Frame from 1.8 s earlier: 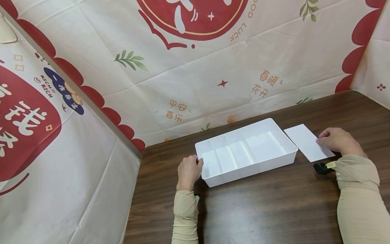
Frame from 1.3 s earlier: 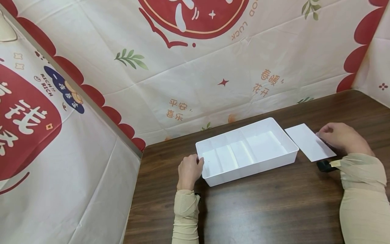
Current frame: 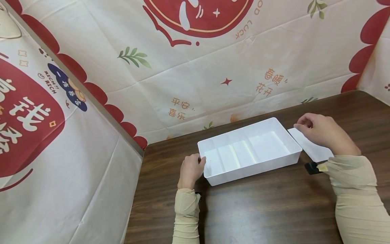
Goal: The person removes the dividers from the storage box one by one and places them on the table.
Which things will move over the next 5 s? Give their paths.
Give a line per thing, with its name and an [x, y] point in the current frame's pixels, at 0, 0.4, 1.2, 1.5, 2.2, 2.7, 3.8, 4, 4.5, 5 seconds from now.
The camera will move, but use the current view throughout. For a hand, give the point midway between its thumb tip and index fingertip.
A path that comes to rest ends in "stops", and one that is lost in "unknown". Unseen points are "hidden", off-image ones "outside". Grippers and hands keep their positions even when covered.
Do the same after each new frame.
right hand: [303, 127] [280, 132] [259, 143] [258, 143] [253, 141] stops

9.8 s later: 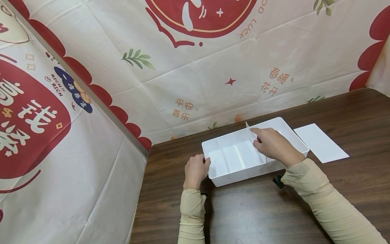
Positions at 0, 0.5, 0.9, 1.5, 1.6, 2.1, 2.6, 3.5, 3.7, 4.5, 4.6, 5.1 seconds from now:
white plastic divider: [256, 142] [256, 142] [256, 141] [256, 141] [256, 141] [257, 141] [257, 140] [258, 138] [259, 138] [259, 136] stops
right hand: [259, 135] [258, 135] [259, 135] [259, 134] [259, 134] [259, 134] [260, 132] [261, 131] [261, 131] [263, 129] stops

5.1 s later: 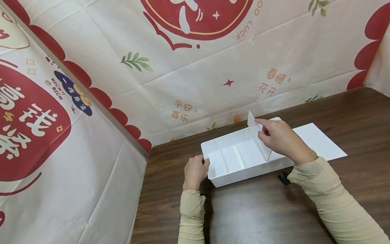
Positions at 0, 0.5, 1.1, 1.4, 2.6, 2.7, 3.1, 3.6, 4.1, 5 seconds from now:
white plastic divider: [259, 136] [261, 135] [277, 132] [292, 130] [339, 126] [341, 126] [354, 126] [355, 128] [356, 131] [354, 135]
right hand: [263, 127] [264, 126] [282, 124] [297, 122] [349, 117] [352, 117] [365, 116] [368, 118] [370, 122] [368, 126]

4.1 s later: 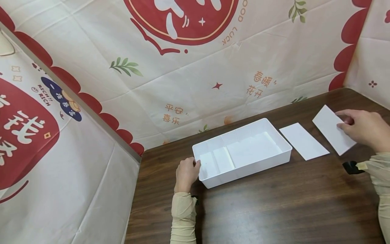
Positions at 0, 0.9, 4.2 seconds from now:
white plastic divider: [334, 129] [333, 133] [332, 143]

